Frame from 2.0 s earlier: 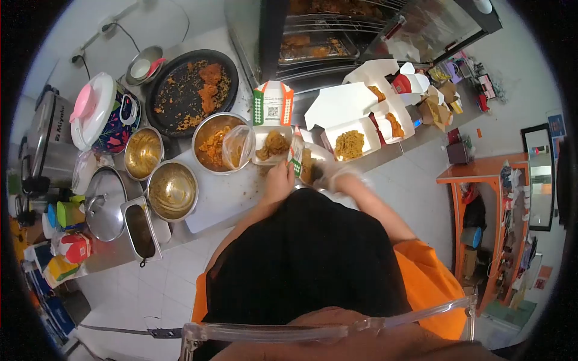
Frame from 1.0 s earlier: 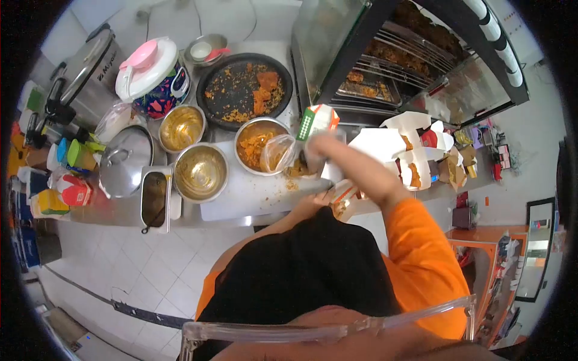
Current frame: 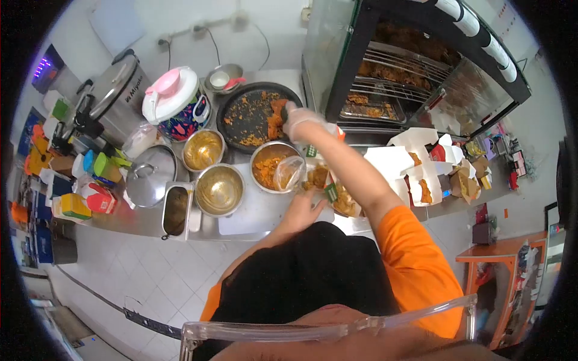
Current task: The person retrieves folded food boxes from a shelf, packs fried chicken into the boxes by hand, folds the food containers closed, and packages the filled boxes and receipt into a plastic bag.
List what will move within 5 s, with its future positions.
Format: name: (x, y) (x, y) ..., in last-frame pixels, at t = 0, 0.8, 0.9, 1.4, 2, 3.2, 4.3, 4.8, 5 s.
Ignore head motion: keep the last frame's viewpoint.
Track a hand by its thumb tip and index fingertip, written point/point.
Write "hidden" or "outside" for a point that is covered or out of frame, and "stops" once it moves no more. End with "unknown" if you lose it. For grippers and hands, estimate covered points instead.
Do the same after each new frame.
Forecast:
orange and green clamshell chicken box: (342, 199) (342, 199) (342, 199) (335, 191) (380, 244) (443, 250) (495, 177) (504, 155) (504, 155)
orange and green clamshell chicken box: (316, 171) (316, 171) (316, 171) (316, 171) (328, 161) (296, 146) (491, 182) (494, 183) (493, 165)
left hand: (326, 203)/(316, 191) (294, 155)/(276, 145) (263, 127)/(249, 122) (253, 114)/(235, 103) (320, 187)/(309, 190) (294, 177)/(284, 175) (496, 186)/(495, 186) (502, 189)/(500, 187) (504, 193)/(503, 190)
right hand: (292, 126)/(295, 107) (297, 192)/(299, 165) (316, 219)/(309, 199) (357, 208)/(355, 213) (409, 265)/(401, 266) (458, 273)/(452, 271) (503, 190)/(500, 189) (503, 192)/(498, 191) (506, 177)/(502, 174)

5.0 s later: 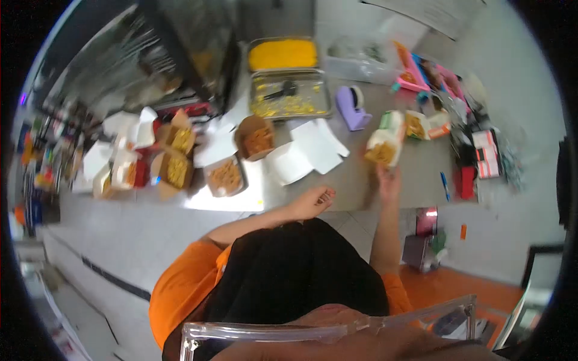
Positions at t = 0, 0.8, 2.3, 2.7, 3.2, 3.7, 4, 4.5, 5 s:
orange and green clamshell chicken box: (386, 141) (397, 105) stops
brown kraft box of rice: (172, 171) (173, 172) (381, 169) (403, 160) stops
brown kraft box of rice: (178, 136) (178, 138) (419, 159) (426, 153) stops
left hand: (330, 202)/(332, 194) (170, 185)/(174, 189) (367, 170)/(369, 168) (336, 165)/(336, 168) (51, 133)/(52, 129) (31, 118)/(32, 115) (34, 102)/(33, 101) unknown
right hand: (398, 167)/(389, 160) (185, 141)/(189, 141) (427, 178)/(420, 173) (395, 179)/(397, 177) (278, 137)/(284, 133) (232, 148)/(239, 146) (238, 157)/(244, 156) (299, 256)/(302, 256) (339, 250)/(340, 233)

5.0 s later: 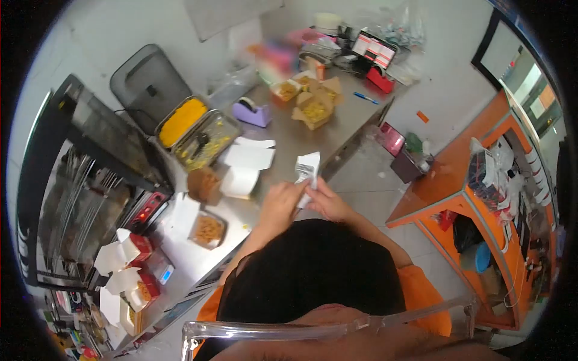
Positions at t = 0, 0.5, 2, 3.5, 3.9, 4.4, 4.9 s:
brown kraft box of rice: (313, 110) (313, 110) (313, 110) (313, 110) (313, 110) (313, 110) (308, 121)
white paper receipt: (307, 174) (350, 121) (356, 101) stops
blue pen: (366, 97) (366, 97) (373, 111) (372, 113) (355, 104) stops
left hand: (300, 205)/(307, 181) (348, 138)/(345, 123) (362, 111)/(354, 100) (362, 113)/(355, 100) (358, 109)/(354, 99) (301, 117)/(287, 118) (323, 131)/(299, 121)
right hand: (308, 187)/(301, 180) (351, 123)/(349, 114) (367, 108)/(366, 106) (367, 108)/(366, 109) (358, 103)/(352, 97) (347, 112)/(344, 114) (327, 124)/(313, 111)

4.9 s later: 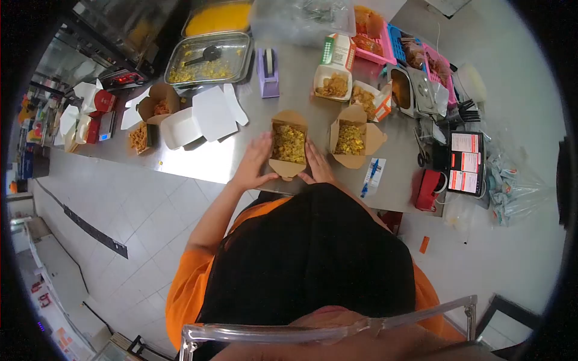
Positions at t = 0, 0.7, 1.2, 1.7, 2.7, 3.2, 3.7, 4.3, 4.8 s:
left hand: (279, 175)/(271, 140) (282, 144)/(292, 126) (283, 150)/(295, 128) (280, 151)/(295, 130) (287, 154)/(294, 133) (285, 154)/(291, 131) (279, 153)/(291, 130) (284, 157)/(290, 135) (281, 163)/(291, 144)
right hand: (299, 171)/(304, 144) (315, 139)/(306, 146) (289, 151)/(295, 144) (294, 160)/(294, 151) (294, 145)/(299, 140) (290, 155)/(295, 149) (295, 155)/(294, 149) (284, 145)/(294, 127) (320, 148)/(342, 131)

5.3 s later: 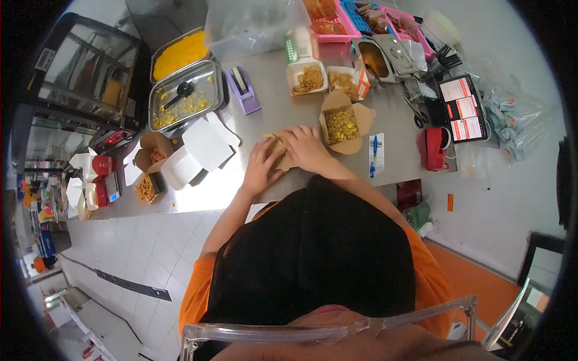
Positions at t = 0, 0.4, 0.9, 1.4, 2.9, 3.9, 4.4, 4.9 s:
brown kraft box of rice: (283, 152) (284, 150) (283, 151) (284, 154) (261, 139) stops
brown kraft box of rice: (344, 125) (344, 125) (344, 125) (344, 125) (352, 140) (343, 150) stops
left hand: (282, 172)/(284, 151) (282, 171)/(284, 149) (287, 172)/(278, 142) (290, 169)/(272, 129) (341, 161)/(350, 137) (335, 156)/(332, 133) stops
right hand: (290, 149)/(287, 135) (288, 146)/(284, 138) (284, 142)/(285, 136) (283, 144)/(284, 137) (354, 167)/(366, 143) (355, 152)/(365, 130) (344, 156)/(344, 140) (347, 159)/(344, 151)

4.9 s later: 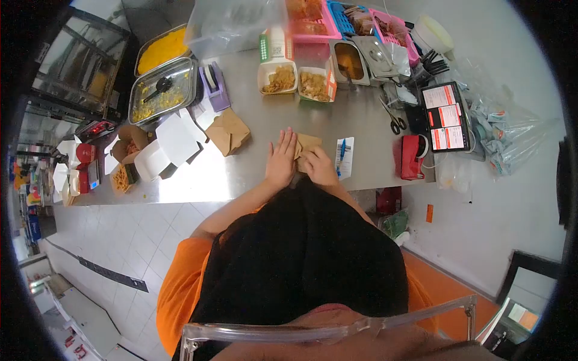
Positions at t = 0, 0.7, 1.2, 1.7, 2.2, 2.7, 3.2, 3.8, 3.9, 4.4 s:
orange and green clamshell chicken box: (317, 84) (317, 84) (317, 84) (321, 116) (296, 143) (285, 152) (279, 149) (290, 154) (285, 154) (306, 152)
brown kraft box of rice: (307, 152) (305, 152) (239, 122) (219, 124) stops
left hand: (292, 158)/(293, 134) (298, 169)/(301, 140) (246, 144)/(225, 113) (280, 139)/(261, 105) (274, 137)/(278, 125) (278, 161)/(280, 164) (273, 170)/(265, 166) (292, 169)/(278, 139) (291, 166)/(270, 141) (315, 166)/(308, 150)
right hand: (305, 162)/(303, 153) (309, 148)/(318, 137) (321, 99)/(344, 94) (339, 122)/(337, 116) (329, 144)/(324, 129) (302, 172)/(302, 157) (293, 167)/(288, 154) (426, 169)/(420, 167) (426, 179)/(422, 176) (364, 174)/(366, 149)

